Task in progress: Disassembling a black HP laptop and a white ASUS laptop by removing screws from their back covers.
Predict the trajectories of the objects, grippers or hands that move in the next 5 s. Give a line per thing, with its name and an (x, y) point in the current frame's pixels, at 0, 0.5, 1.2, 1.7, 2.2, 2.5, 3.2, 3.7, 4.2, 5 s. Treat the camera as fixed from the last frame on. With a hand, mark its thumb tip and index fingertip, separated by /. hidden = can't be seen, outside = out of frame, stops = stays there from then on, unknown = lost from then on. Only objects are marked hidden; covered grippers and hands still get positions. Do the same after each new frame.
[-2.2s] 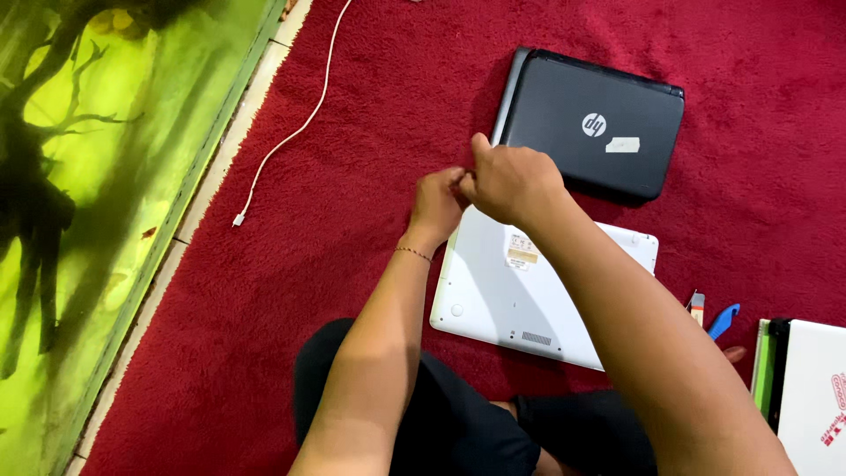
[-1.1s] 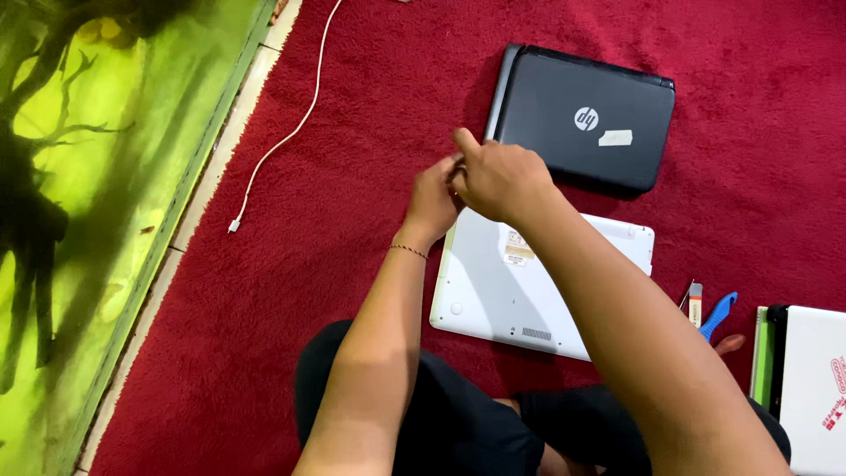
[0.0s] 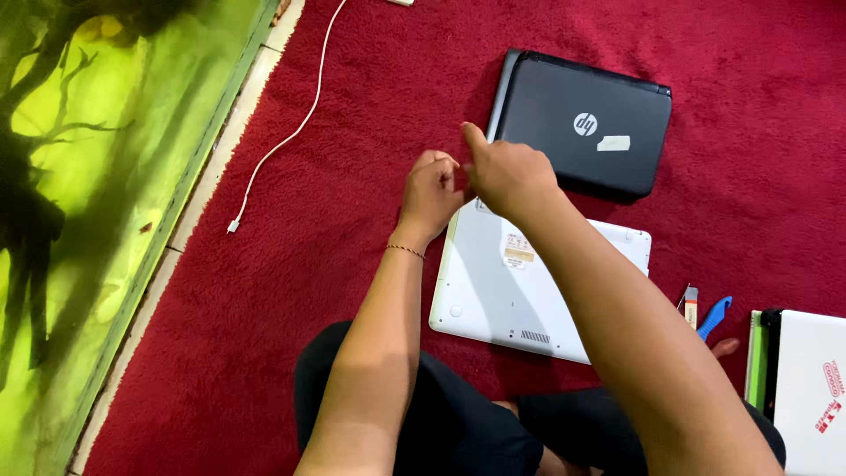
black and silver screwdriver: hidden hidden (468, 196) (471, 194) (473, 194) (504, 180) (554, 211) (544, 209) (538, 213) (534, 212)
left hand: (459, 195)/(450, 193) (462, 209)/(462, 191) (460, 204)/(464, 194) (458, 206)/(464, 194) (460, 205)/(465, 196) (463, 200)/(466, 198) (434, 208)/(436, 205) (490, 218)/(496, 198) (499, 245)/(507, 220) (498, 246)/(509, 223)
right hand: (479, 172)/(470, 136) (467, 188)/(460, 152) (478, 185)/(480, 164) (483, 185)/(482, 166) (480, 187)/(487, 180) (508, 182)/(519, 172) (562, 216)/(570, 207) (547, 212)/(552, 202) (536, 213)/(551, 198) (536, 208)/(538, 172)

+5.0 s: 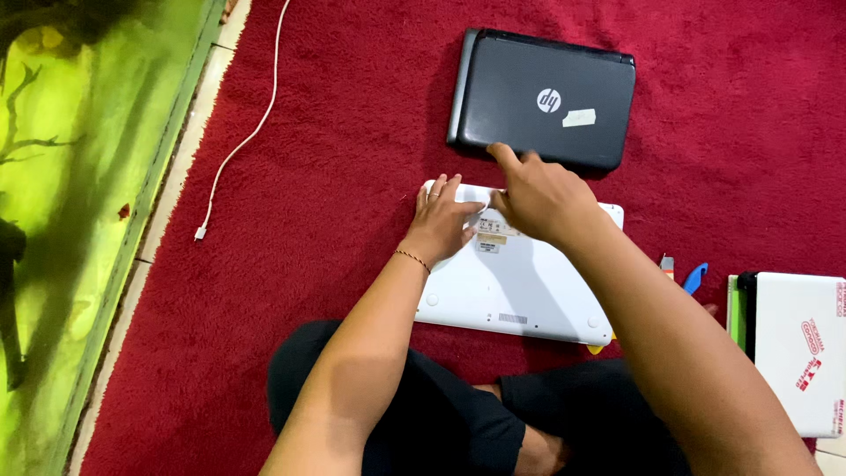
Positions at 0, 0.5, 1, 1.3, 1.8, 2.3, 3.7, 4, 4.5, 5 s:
black and silver screwdriver: (500, 197) (504, 196) (505, 197) (501, 199) (506, 201) (519, 197) (599, 214) (597, 216) (584, 213) (585, 209)
left hand: (472, 233)/(481, 209) (473, 232)/(481, 209) (474, 227)/(480, 207) (473, 224)/(478, 202) (473, 218)/(474, 206) (479, 220)/(483, 208) (403, 197)/(399, 196) (403, 196)/(400, 195) (514, 265)/(532, 229) (506, 279)/(524, 234)
right hand: (500, 193)/(501, 156) (502, 198)/(506, 165) (506, 199)/(511, 169) (510, 191)/(516, 174) (518, 208)/(522, 192) (523, 199)/(534, 193) (613, 221)/(619, 210) (607, 220)/(613, 210) (594, 224)/(591, 201) (593, 217)/(590, 176)

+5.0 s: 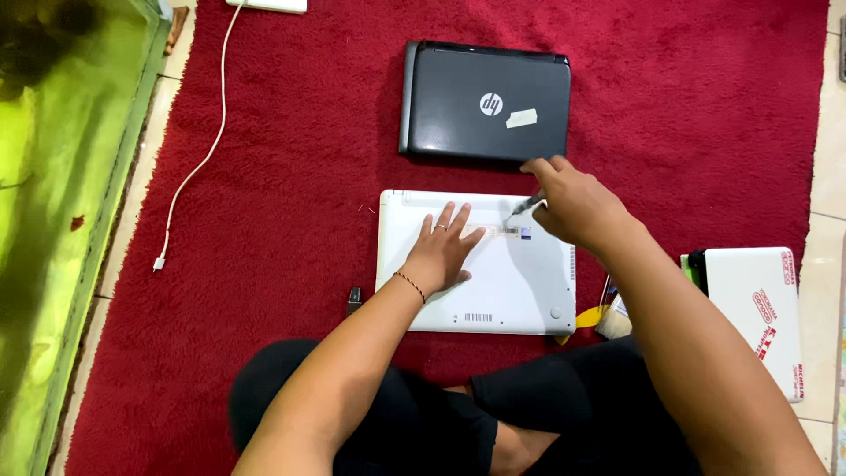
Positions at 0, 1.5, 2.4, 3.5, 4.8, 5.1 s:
black and silver screwdriver: (530, 202) (529, 202) (532, 204) (562, 215) (617, 274) (617, 279)
left hand: (466, 277)/(480, 232) (465, 276)/(480, 232) (467, 275)/(482, 230) (475, 244)/(478, 229) (502, 211)/(499, 207) (511, 211)/(506, 203)
right hand: (538, 209)/(532, 171) (540, 195)/(538, 174) (540, 204)/(539, 173) (575, 220)/(578, 212) (627, 278)/(634, 270) (623, 283)/(631, 276)

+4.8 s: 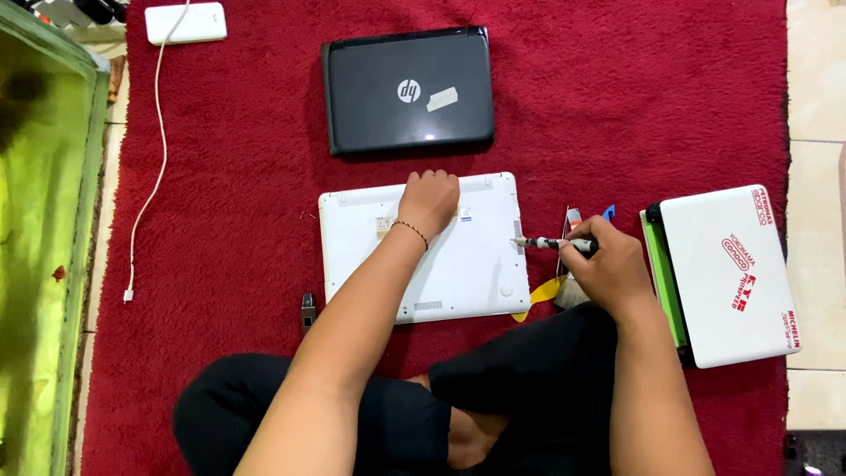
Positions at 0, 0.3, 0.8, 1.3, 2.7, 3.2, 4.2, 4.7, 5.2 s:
black and silver screwdriver: (551, 243) (553, 249) (550, 260) (536, 265) (527, 258) (529, 258) (538, 252) (542, 250) (402, 265)
left hand: (447, 196)/(445, 193) (455, 195)/(449, 188) (347, 194)/(337, 192) (299, 220)/(292, 213) (432, 305)/(460, 277) (426, 303)/(433, 274) (514, 261)/(514, 251) (513, 254)/(513, 250) (312, 231)/(322, 223)
right hand: (561, 247)/(568, 237) (559, 252)/(568, 243) (559, 262)/(567, 254) (543, 274)/(546, 265) (530, 255)/(546, 227) (530, 262)/(540, 229) (543, 262)/(545, 227) (553, 249)/(564, 239) (418, 266)/(410, 252)

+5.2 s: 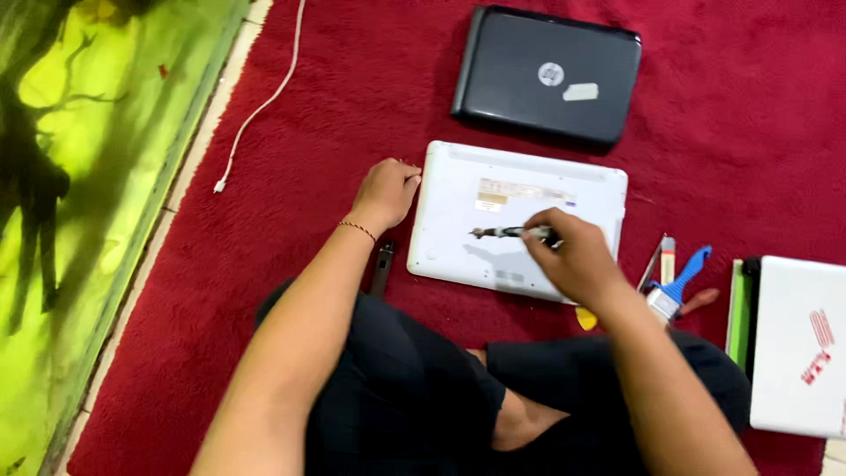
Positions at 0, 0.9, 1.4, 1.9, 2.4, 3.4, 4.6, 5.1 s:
black and silver screwdriver: (513, 233) (428, 225) (424, 226) (420, 228) (416, 229) (414, 230) (432, 219) (442, 263)
left hand: (414, 178)/(423, 174) (400, 166)/(405, 162) (384, 201)/(383, 188) (411, 235)/(418, 229) (414, 238)/(419, 230) (418, 238)/(425, 229) (421, 236)/(426, 233) (428, 226)/(424, 222)
right hand: (529, 238)/(526, 223) (436, 233)/(436, 226) (428, 228)/(413, 229) (417, 219)/(421, 208) (430, 221)/(423, 198) (419, 221)/(423, 205) (442, 214)/(449, 205) (453, 264)/(461, 257)

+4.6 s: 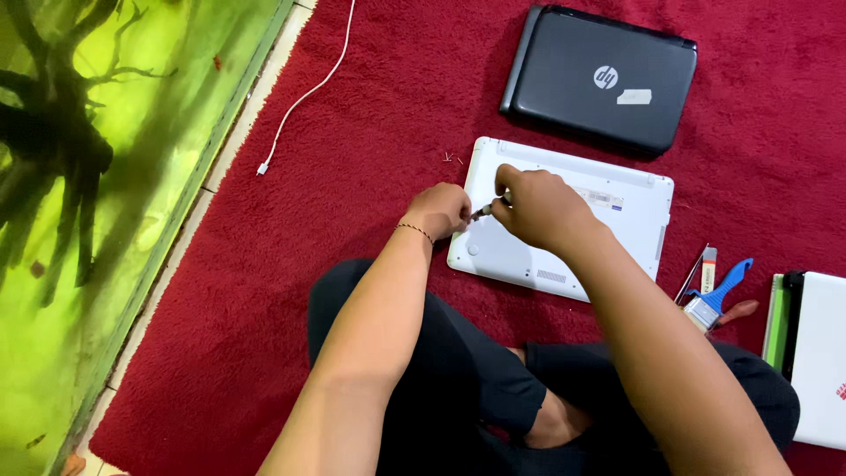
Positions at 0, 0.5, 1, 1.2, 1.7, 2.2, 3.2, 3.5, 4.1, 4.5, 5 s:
black and silver screwdriver: (488, 209) (492, 255) (488, 254) (487, 255) hidden hidden hidden hidden hidden hidden hidden
left hand: (462, 228)/(467, 225) (466, 219)/(462, 215) (469, 220)/(466, 212) (470, 216)/(467, 211) (473, 212)/(467, 205) (446, 168)/(451, 171) (426, 246)/(430, 248) (425, 241)/(430, 242) (434, 241)/(438, 237) (438, 254)/(446, 251) (454, 268)/(456, 252)
right hand: (500, 204)/(505, 196) (505, 255)/(511, 250) (496, 254)/(503, 250) (493, 256)/(501, 251) (469, 257)/(483, 253) (491, 259)/(487, 257) (468, 256)/(449, 239) (463, 260)/(441, 230) (465, 262)/(457, 234) (468, 256)/(460, 234) (469, 253)/(463, 234)

